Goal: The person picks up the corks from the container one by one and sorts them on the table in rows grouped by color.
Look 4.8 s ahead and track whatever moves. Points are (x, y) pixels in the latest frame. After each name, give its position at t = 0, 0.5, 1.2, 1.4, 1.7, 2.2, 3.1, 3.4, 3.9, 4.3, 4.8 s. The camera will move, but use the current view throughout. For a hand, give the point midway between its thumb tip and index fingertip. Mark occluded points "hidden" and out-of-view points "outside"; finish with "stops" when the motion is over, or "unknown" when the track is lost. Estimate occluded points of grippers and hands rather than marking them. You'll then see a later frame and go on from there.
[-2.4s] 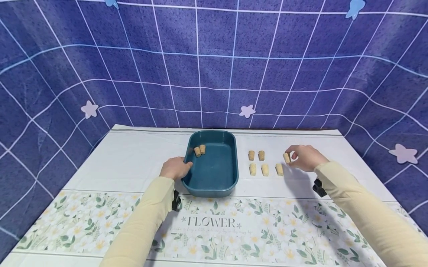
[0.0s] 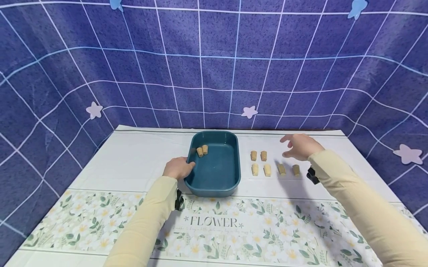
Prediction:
right hand: (277, 149) (256, 140) (222, 141) (212, 142) (202, 145) (195, 147) (194, 152) (193, 149) (195, 150) (196, 156) (199, 157)

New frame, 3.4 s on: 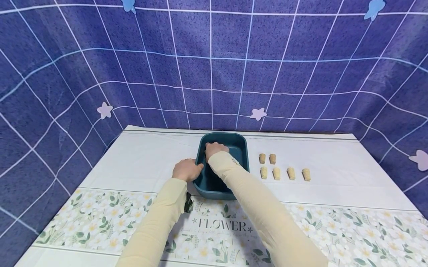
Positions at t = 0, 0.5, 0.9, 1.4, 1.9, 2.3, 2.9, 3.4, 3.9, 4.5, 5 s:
brown cork: hidden hidden hidden (210, 160) (213, 151) (223, 146) (236, 143) (253, 144) (269, 147) (279, 152) (284, 157)
right hand: (202, 151) (203, 151) (204, 157) (207, 159) (211, 156) (220, 150) (233, 146) (249, 145) (266, 148) (277, 154) (282, 160)

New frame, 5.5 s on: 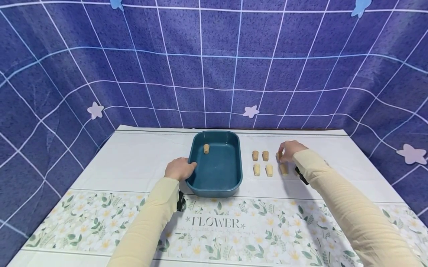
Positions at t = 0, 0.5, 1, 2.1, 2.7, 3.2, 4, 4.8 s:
right hand: (277, 159) (276, 158) (276, 155) (250, 143) (233, 142) (219, 143) (202, 147) (200, 149)

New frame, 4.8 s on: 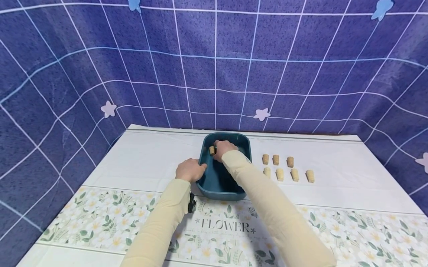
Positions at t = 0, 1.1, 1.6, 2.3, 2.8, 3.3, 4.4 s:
brown cork: (212, 151) (211, 154) (213, 156) (224, 147) (243, 143) (264, 144) (303, 157)
right hand: (210, 150) (208, 156) (210, 161) (221, 152) (239, 145) (261, 146) (300, 160)

